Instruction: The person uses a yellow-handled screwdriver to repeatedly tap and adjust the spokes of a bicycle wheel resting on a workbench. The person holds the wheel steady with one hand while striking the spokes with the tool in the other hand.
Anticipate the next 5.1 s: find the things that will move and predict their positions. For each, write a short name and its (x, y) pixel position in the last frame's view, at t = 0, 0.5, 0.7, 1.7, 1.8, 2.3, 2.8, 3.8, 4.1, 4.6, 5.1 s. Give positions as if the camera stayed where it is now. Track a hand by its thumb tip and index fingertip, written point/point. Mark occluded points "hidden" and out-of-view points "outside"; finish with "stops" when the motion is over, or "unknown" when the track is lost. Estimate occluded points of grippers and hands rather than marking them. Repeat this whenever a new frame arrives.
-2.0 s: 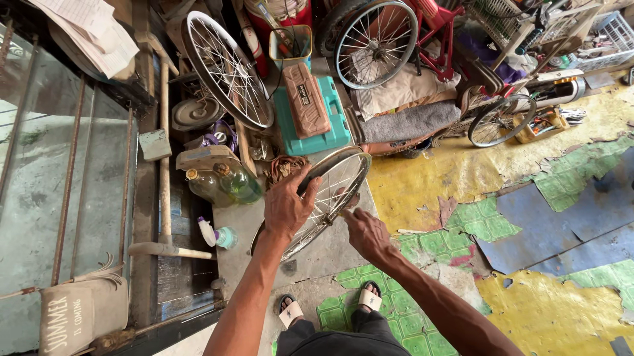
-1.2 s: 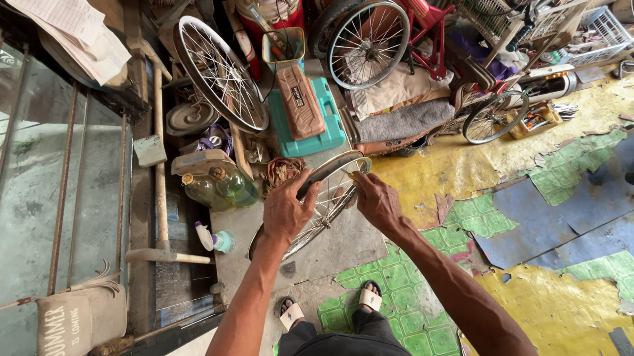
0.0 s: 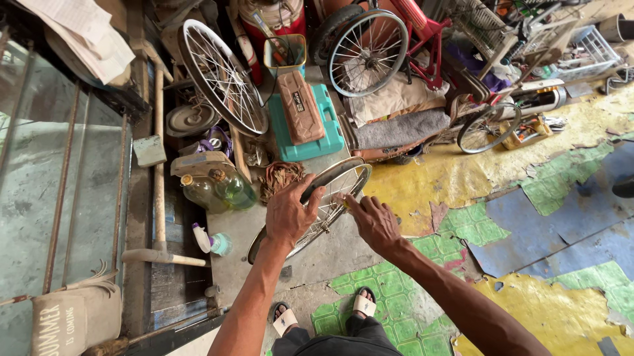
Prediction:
small tireless bicycle wheel: (317, 210) (323, 205) (328, 204) (318, 211) (316, 211) (327, 204) (330, 202) (308, 211) stops
yellow-handled tool: (346, 202) (365, 192) (369, 179) (342, 218) (348, 210) (357, 188) (360, 187) (334, 216) (331, 216) (332, 224) (327, 236)
left hand: (323, 188)/(313, 175) (333, 192)/(322, 178) (339, 193)/(327, 179) (324, 191)/(314, 177) (322, 191)/(311, 178) (333, 197)/(319, 185) (335, 192)/(322, 179) (304, 187)/(297, 173) (302, 188)/(296, 174) (292, 181)/(284, 170) (300, 184)/(289, 173)
right hand: (358, 205)/(347, 194) (365, 198)/(363, 183) (369, 188)/(372, 173) (344, 215)/(348, 224) (347, 212)/(349, 218) (361, 194)/(365, 195) (365, 194)/(366, 200) (332, 216)/(337, 221) (332, 219)/(337, 219) (331, 224)/(328, 220) (318, 217)/(313, 219)

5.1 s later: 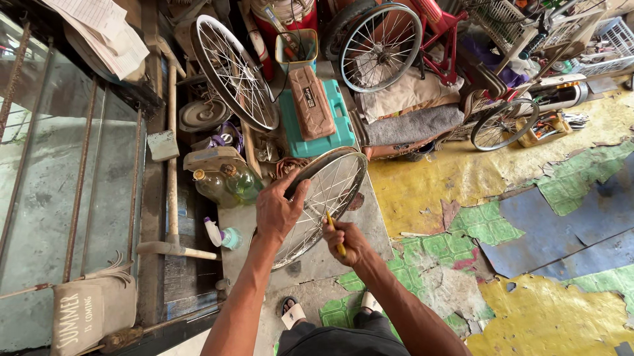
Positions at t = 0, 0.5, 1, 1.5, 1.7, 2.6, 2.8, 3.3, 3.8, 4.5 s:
yellow-handled tool: (335, 233) (335, 241) (337, 240) (334, 225) (338, 215) (314, 243) (315, 245) (315, 240) (317, 245) (336, 224)
left hand: (308, 181)/(297, 170) (314, 185)/(305, 172) (318, 188)/(306, 175) (315, 187)/(303, 172) (310, 186)/(300, 173) (307, 191)/(298, 176) (309, 191)/(299, 177) (314, 194)/(303, 181) (319, 197)/(308, 184) (300, 183)/(296, 170)
right hand: (326, 214)/(321, 216) (330, 223)/(324, 226) (340, 226)/(332, 235) (337, 224)/(337, 223) (340, 220)/(338, 222) (320, 221)/(315, 230) (320, 223)/(315, 231) (322, 220)/(315, 227) (325, 221)/(320, 229) (338, 226)/(338, 223)

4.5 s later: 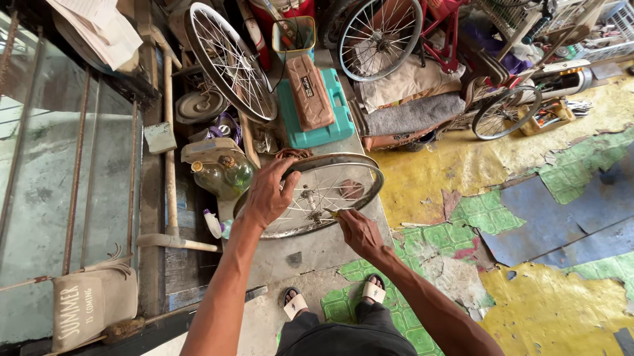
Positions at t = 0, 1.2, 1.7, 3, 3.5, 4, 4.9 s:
yellow-handled tool: (336, 215) (331, 211) (334, 234) (349, 188) (353, 182) stops
right hand: (337, 217)/(338, 214) (332, 214)/(332, 212) (329, 214)/(329, 226) (357, 191)/(353, 176) (357, 190)/(352, 176) (358, 187)/(353, 178) (355, 185)/(355, 188)

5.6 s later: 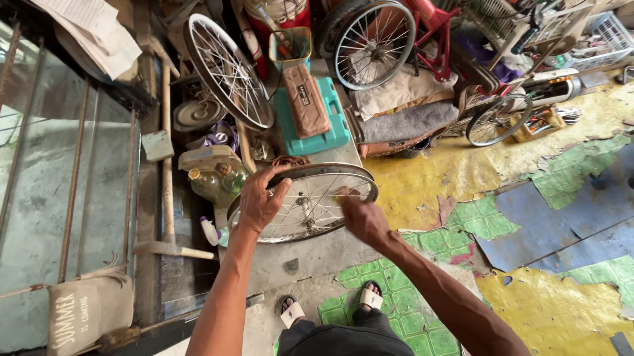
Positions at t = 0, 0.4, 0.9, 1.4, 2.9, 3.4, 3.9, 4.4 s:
yellow-handled tool: (339, 199) (339, 235) (332, 209) (318, 240) (327, 225) (329, 208) (328, 204) (322, 209)
left hand: (289, 180)/(286, 168) (300, 186)/(286, 182) (301, 191)/(289, 191) (312, 193)/(296, 186) (303, 190)/(294, 181) (290, 186)/(282, 175) (291, 186)/(282, 179) (291, 187)/(282, 180)
right hand: (346, 203)/(345, 206) (339, 214)/(333, 220) (332, 192)/(327, 199) (321, 217)/(317, 226) (327, 207)/(326, 210) (331, 206)/(326, 204) (332, 197)/(327, 198) (321, 216)/(319, 221)

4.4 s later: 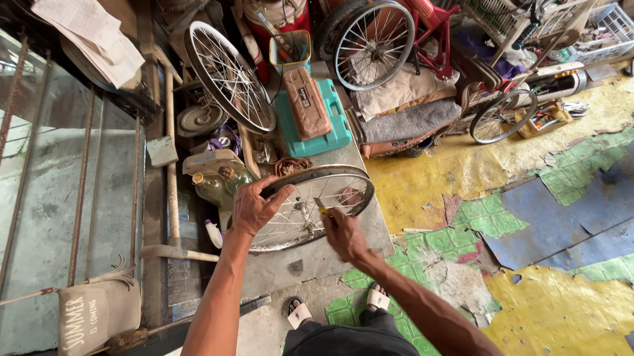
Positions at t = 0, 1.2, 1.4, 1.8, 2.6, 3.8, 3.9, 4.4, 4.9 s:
small tireless bicycle wheel: (302, 209) (297, 215) (297, 216) (308, 200) (314, 212) (309, 193) (306, 193) (308, 189) (304, 198)
yellow-handled tool: (324, 211) (319, 252) (302, 243) (309, 249) (317, 260) (296, 254) (302, 253) (296, 248) (318, 245)
left hand: (292, 189)/(283, 183) (312, 194)/(298, 183) (313, 193)/(298, 182) (300, 207)/(291, 200) (294, 219)/(281, 227) (282, 203)/(272, 222) (282, 203)/(271, 221) (281, 201)/(272, 218) (277, 208)/(263, 221)
right hand: (323, 217)/(322, 222) (314, 231)/(310, 239) (305, 220)/(300, 231) (305, 226)/(303, 236) (308, 238)/(309, 248) (295, 230)/(291, 236) (295, 229)/(293, 238) (294, 224)/(293, 233) (303, 229)/(305, 239)

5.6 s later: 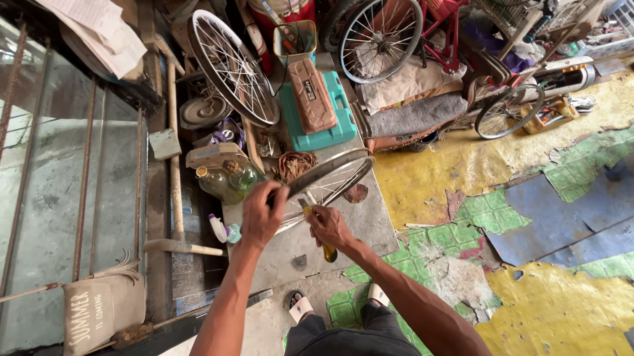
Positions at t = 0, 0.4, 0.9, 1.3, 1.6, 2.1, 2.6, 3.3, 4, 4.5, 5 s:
yellow-handled tool: (318, 231) (302, 221) (297, 229) (320, 228) (310, 233) (317, 224) (336, 227) (347, 226) (325, 232) (324, 213) (329, 201)
left hand: (287, 188)/(282, 192) (289, 162)/(281, 178) (294, 158)/(292, 164) (291, 160)/(284, 176) (292, 158)/(285, 177) (292, 163)/(284, 182) (290, 176)/(282, 189) (308, 190)/(296, 202) (300, 172)/(296, 182) (297, 167)/(293, 177) (309, 169)/(307, 168)
right hand: (305, 212)/(309, 224) (297, 203)/(298, 212) (297, 210)/(295, 220) (314, 210)/(315, 222) (306, 207)/(306, 219) (313, 208)/(315, 218) (323, 208)/(329, 220) (329, 213)/(339, 225) (319, 215)/(320, 229) (322, 213)/(325, 219) (334, 203)/(333, 200)

